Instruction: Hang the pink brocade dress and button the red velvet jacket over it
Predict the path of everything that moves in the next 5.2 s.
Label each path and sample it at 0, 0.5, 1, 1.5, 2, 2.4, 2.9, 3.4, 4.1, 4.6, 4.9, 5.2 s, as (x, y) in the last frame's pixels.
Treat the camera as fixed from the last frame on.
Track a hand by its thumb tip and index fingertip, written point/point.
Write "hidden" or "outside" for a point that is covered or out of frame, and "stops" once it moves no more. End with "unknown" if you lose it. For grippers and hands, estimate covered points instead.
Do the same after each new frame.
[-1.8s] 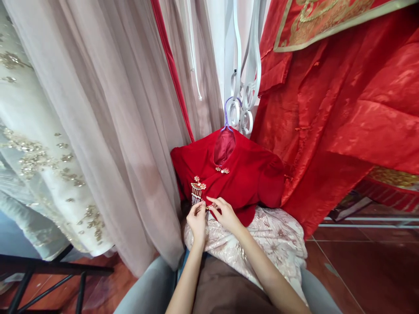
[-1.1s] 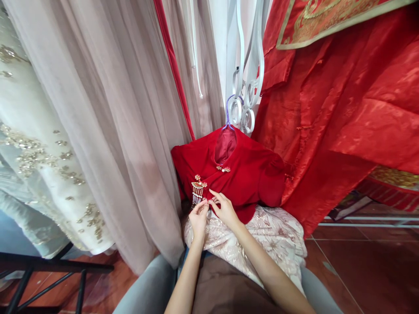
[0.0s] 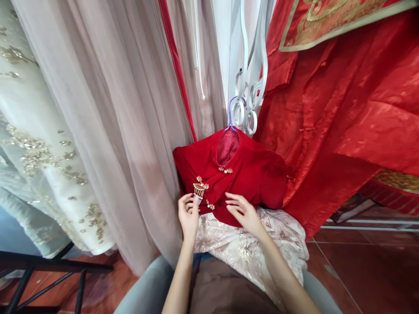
red velvet jacket: (232, 180) (232, 179) (233, 179) (232, 179) (233, 179) (235, 180) (239, 180) (241, 180) (236, 157) (238, 158) (241, 160) (193, 195)
left hand: (197, 199)/(191, 196) (192, 200)/(192, 200) (212, 206)/(211, 206) (212, 207)/(209, 209) (201, 186)/(202, 184) (205, 182)/(197, 180) (228, 172)/(228, 168) (221, 166)/(221, 168) (182, 164)/(177, 146) unknown
right hand: (229, 205)/(227, 194) (249, 198)/(248, 193) (218, 217)/(211, 207) (216, 218)/(210, 208) (221, 211)/(220, 210) (222, 214)/(222, 215) (224, 215)/(225, 217) (228, 207)/(227, 204) (246, 159)/(267, 151) (260, 154)/(264, 164) (271, 149)/(265, 152) (275, 146)/(272, 146)

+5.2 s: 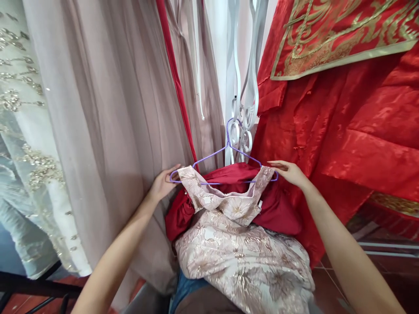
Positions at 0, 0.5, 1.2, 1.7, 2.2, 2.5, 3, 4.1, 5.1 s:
red velvet jacket: (230, 181) (230, 181) (230, 181) (230, 181) (230, 181) (230, 181) (230, 181) (182, 214) (228, 192)
pink brocade dress: (237, 242) (239, 247) (243, 253) (242, 247) (242, 249) (241, 246) (240, 248) (236, 246) (236, 246)
left hand: (174, 168)/(182, 170) (191, 167)/(192, 165) (185, 208)/(185, 212) (200, 174)/(198, 176) (190, 169)/(187, 171) (189, 167)/(186, 171) (165, 180)/(166, 180) (184, 189)/(188, 186) (181, 186)/(181, 186)
right hand: (272, 164)/(269, 163) (262, 171)/(262, 171) (283, 195)/(284, 196) (285, 187)/(285, 188) (288, 182)/(287, 182) (268, 166)/(265, 163) (256, 166)/(255, 168) (260, 200)/(258, 195) unknown

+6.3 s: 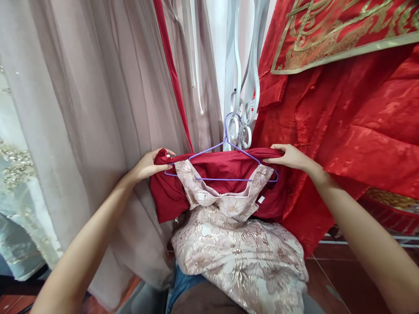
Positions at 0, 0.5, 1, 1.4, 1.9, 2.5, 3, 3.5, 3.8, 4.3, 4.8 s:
red velvet jacket: (223, 174) (224, 173) (221, 175) (221, 173) (230, 189) (227, 189) (226, 190) (226, 193) stops
left hand: (174, 167)/(175, 157) (175, 170)/(177, 156) (165, 171)/(168, 158) (185, 174)/(180, 163) (220, 189)/(221, 181) (219, 175)/(218, 167) (220, 182)/(219, 181) (215, 187)/(217, 184) (213, 188)/(214, 185) (215, 188)/(219, 185) (221, 189)/(221, 186)
right hand: (263, 161)/(269, 159) (272, 169)/(274, 161) (272, 162)/(271, 160) (248, 175)/(259, 184) (222, 188)/(221, 197) (222, 187)/(227, 186) (237, 183)/(237, 177) (228, 188)/(227, 185) (227, 186)/(226, 171) (224, 185)/(220, 178) (225, 185)/(220, 180)

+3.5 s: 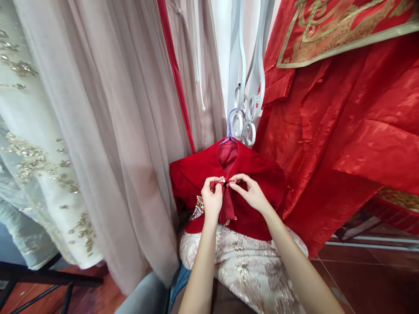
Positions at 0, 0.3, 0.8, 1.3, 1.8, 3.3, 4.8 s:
left hand: (218, 184)/(220, 181) (216, 185)/(217, 182) (218, 186)/(222, 183) (224, 186)/(224, 183) (227, 188)/(230, 186) (229, 187)/(228, 186) (209, 208)/(218, 211)
right hand: (231, 185)/(230, 182) (230, 184)/(230, 168) (227, 183)/(223, 175) (228, 183)/(223, 178) (232, 184)/(227, 181) (231, 184)/(230, 183) (221, 222)/(221, 213)

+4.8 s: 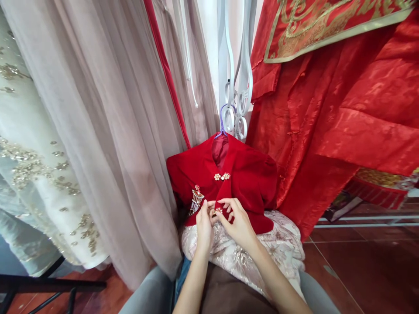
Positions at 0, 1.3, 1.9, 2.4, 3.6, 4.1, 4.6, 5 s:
left hand: (207, 201)/(216, 204) (196, 190)/(199, 191) (202, 192)/(201, 189) (193, 196)/(189, 197) (197, 213)/(188, 200) (197, 208)/(188, 198) (196, 205)/(191, 198) (201, 208)/(193, 200)
right hand: (220, 212)/(219, 204) (205, 190)/(202, 189) (204, 191)/(203, 188) (215, 196)/(214, 191) (215, 222)/(205, 209) (213, 217)/(206, 206) (214, 215)/(207, 204) (213, 212)/(207, 203)

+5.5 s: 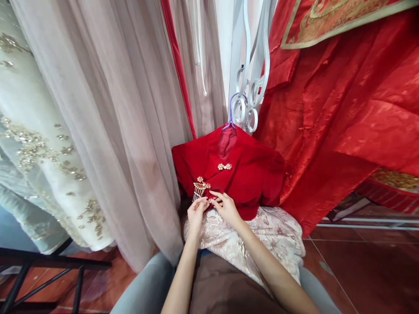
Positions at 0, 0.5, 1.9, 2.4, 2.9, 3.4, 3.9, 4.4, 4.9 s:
left hand: (206, 201)/(206, 199) (209, 204)/(206, 200) (209, 203)/(209, 203) (213, 206)/(211, 207) (207, 195)/(205, 192) (211, 185)/(202, 181) (229, 169)/(228, 167) (231, 172)/(230, 173) (213, 159)/(213, 155)
right hand: (212, 201)/(208, 192) (212, 200)/(209, 192) (223, 207)/(222, 200) (216, 213)/(217, 204) (217, 211)/(217, 205) (218, 211)/(217, 206) (220, 210)/(218, 206) (220, 211)/(218, 206) (227, 176)/(224, 173)

